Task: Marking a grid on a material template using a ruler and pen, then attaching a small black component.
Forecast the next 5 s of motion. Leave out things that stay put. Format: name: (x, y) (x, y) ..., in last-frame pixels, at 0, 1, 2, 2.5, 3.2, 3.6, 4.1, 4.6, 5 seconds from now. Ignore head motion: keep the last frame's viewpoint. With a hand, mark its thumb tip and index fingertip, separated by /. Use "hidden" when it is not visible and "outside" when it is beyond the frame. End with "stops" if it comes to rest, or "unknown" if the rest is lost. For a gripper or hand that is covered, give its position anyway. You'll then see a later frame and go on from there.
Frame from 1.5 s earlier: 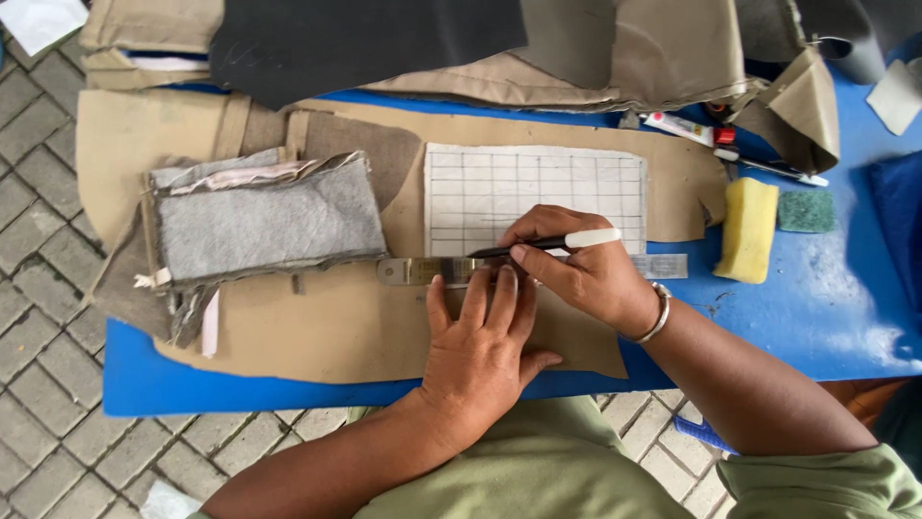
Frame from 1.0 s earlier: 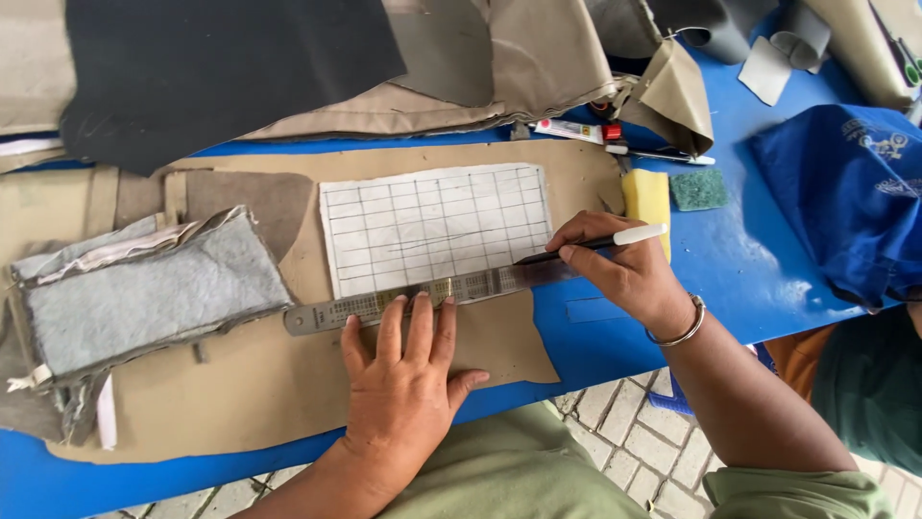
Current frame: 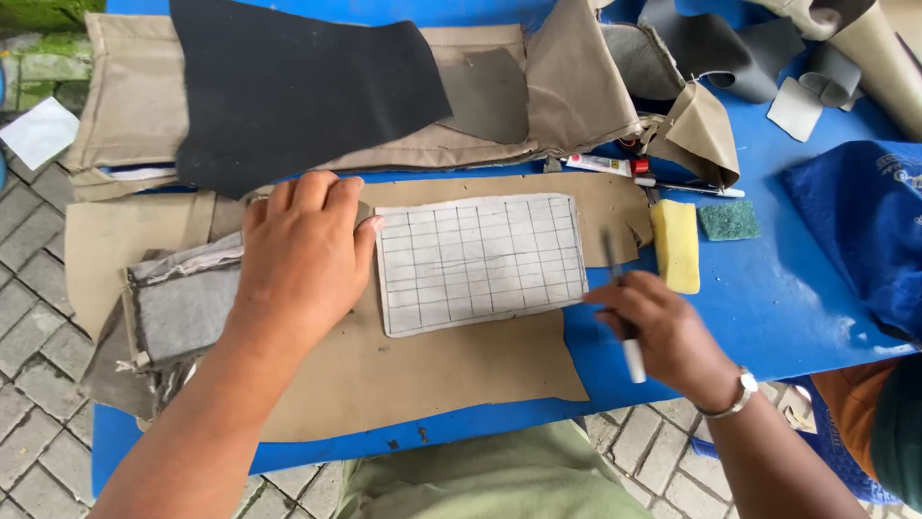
steel ruler: hidden (575, 161) (591, 181) stops
black pen with white cap: (622, 307) (583, 188) (587, 220) stops
white grid-marked piece with black backing: (481, 264) (418, 246) (462, 316) (463, 318) (472, 310) (480, 301) stops
left hand: (371, 228)/(351, 192) (347, 220)/(353, 171) (443, 216)/(447, 209) (447, 210)/(450, 205) (455, 211)/(454, 199) (457, 220)/(455, 191) (459, 214)/(456, 200) (451, 221)/(453, 202) (451, 214)/(449, 200)
right hand: (600, 315)/(588, 297) (594, 217)/(585, 224) (457, 213)/(453, 200) (455, 213)/(451, 203) (454, 215)/(452, 208) (459, 210)/(462, 198) (458, 215)/(459, 200) (461, 215)/(460, 203) (455, 228)/(456, 197)

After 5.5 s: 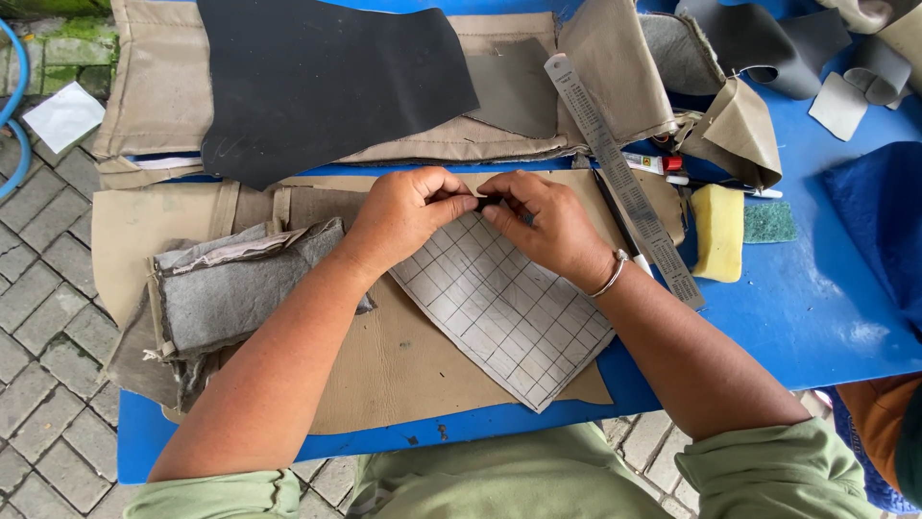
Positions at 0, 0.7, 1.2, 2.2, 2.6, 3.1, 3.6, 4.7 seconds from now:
left hand: (477, 202)/(475, 194) (476, 202)/(475, 206) (479, 208)/(481, 200) (485, 210)/(485, 196) (479, 215)/(481, 195) (483, 216)/(482, 201) (482, 205)/(485, 201) (484, 206)/(482, 213)

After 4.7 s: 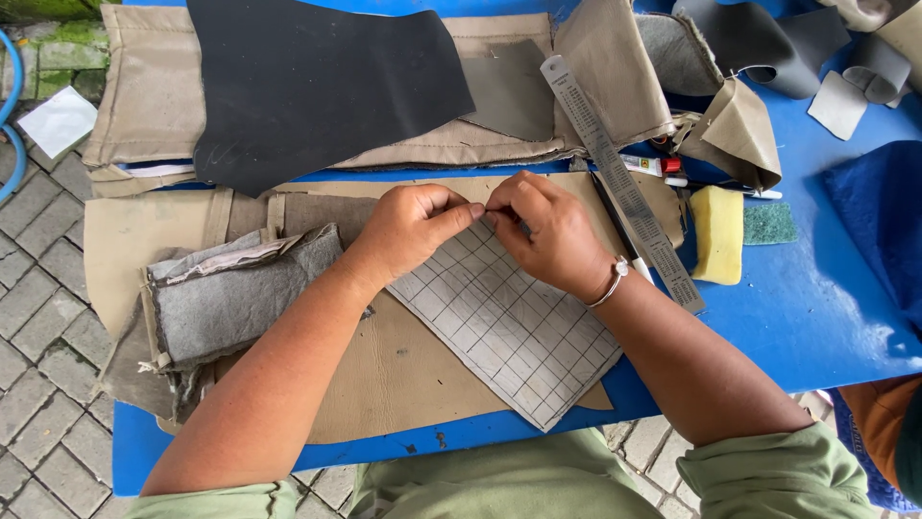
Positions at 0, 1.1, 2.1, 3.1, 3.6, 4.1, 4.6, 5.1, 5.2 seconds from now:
left hand: (479, 214)/(477, 220) (479, 219)/(479, 206) (481, 214)/(478, 215) (482, 220)/(482, 201) (478, 210)/(482, 207) (470, 206)/(475, 205) (476, 210)/(479, 209) stops

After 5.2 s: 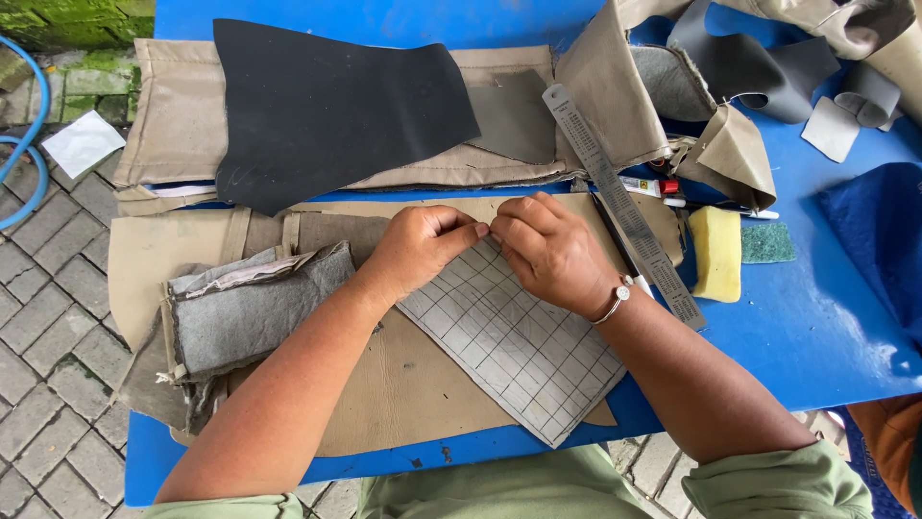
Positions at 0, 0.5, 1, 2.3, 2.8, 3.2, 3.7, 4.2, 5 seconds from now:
left hand: (485, 228)/(483, 233) (487, 238)/(487, 227) (491, 245)/(488, 231) (485, 247)/(485, 229) (489, 231)/(486, 225) (489, 241)/(488, 227) (489, 248)/(487, 226) (488, 240)/(487, 227) (480, 243)/(478, 224)

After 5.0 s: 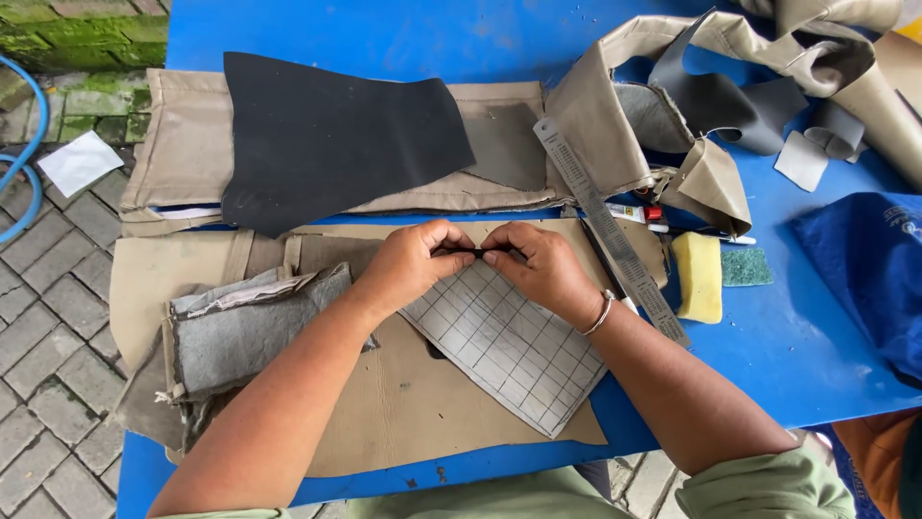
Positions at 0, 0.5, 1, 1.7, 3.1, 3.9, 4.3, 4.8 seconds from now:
white grid-marked piece with black backing: (506, 337) (509, 334) (509, 335) (509, 337) (512, 355) (509, 347) stops
left hand: (475, 265)/(473, 247) (472, 262)/(474, 245) (474, 267)/(474, 247) (477, 256)/(479, 247) (473, 280)/(472, 260) (461, 273)/(468, 258) stops
right hand: (486, 254)/(486, 246) (489, 256)/(489, 248) (487, 260)/(486, 244) (488, 260)/(488, 252) (493, 277)/(488, 262) (496, 274)/(492, 258) (495, 282)/(495, 269) (502, 275)/(498, 259)

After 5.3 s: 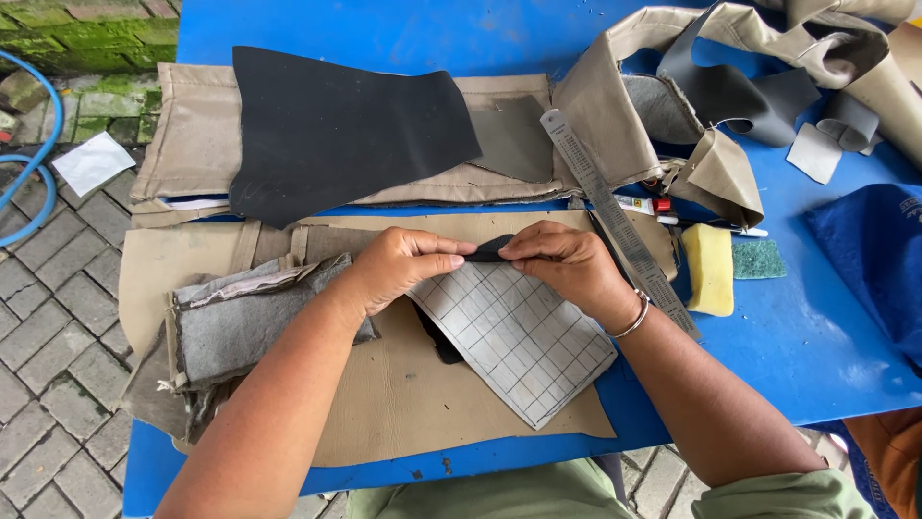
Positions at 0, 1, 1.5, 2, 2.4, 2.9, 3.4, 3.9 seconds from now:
left hand: (462, 263)/(470, 242) (463, 262)/(467, 245) (464, 262)/(468, 255) (457, 257)/(462, 251) (455, 261)/(457, 261) (449, 267)/(457, 274) (458, 263)/(454, 262) (454, 266)/(453, 273)
right hand: (508, 265)/(503, 252) (514, 255)/(503, 245) (506, 260)/(500, 252) (503, 253)/(498, 244) (504, 262)/(499, 257) (506, 272)/(501, 272) (499, 269)/(500, 258) (501, 274)/(499, 274)

